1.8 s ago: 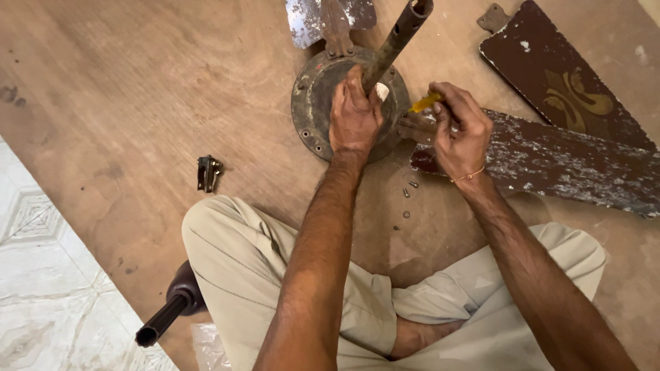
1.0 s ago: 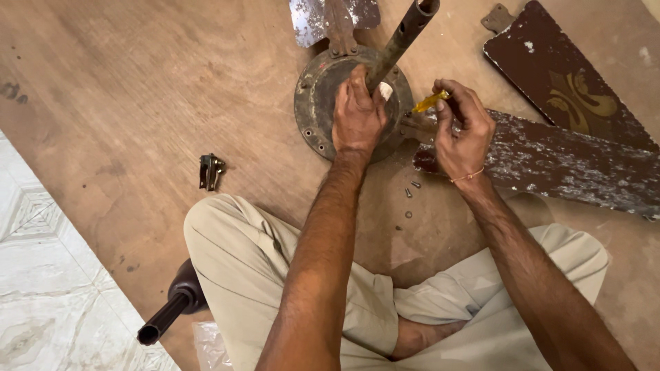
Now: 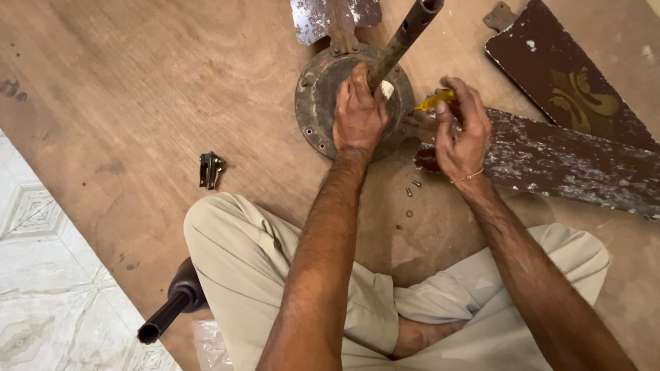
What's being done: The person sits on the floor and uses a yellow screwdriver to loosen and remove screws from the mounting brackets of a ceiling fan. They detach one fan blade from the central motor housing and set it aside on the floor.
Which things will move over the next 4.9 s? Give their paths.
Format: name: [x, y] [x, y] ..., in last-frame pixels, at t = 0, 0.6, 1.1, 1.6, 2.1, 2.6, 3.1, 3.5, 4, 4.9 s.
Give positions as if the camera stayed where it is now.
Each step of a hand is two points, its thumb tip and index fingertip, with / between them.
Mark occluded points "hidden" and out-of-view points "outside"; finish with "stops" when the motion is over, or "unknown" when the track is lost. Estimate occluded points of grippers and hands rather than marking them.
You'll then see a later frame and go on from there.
yellow screwdriver: [434, 100] [434, 99] [431, 102] [434, 100] [438, 100] [454, 107] [446, 117] [427, 118] [422, 117] [420, 121]
right hand: [442, 99]/[446, 76] [443, 96]/[447, 75] [432, 97]/[438, 85] [439, 100]/[449, 77] [442, 102]/[456, 68] [462, 103]/[454, 102] [453, 112]/[448, 107] [432, 122]/[426, 109] [430, 124]/[420, 108] [424, 115]/[425, 105]

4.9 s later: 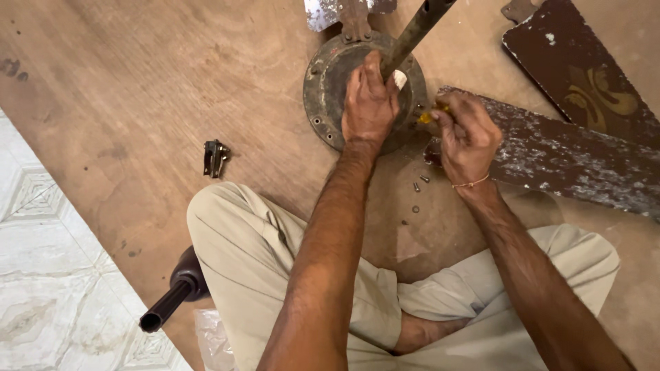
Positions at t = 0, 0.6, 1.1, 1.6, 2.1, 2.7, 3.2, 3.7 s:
right hand: [437, 107]/[439, 96] [441, 110]/[433, 100] [437, 105]/[446, 87] [444, 107]/[439, 97] [451, 112]/[437, 96] [436, 111]/[444, 96] [443, 114]/[443, 97] [430, 122]/[441, 103]

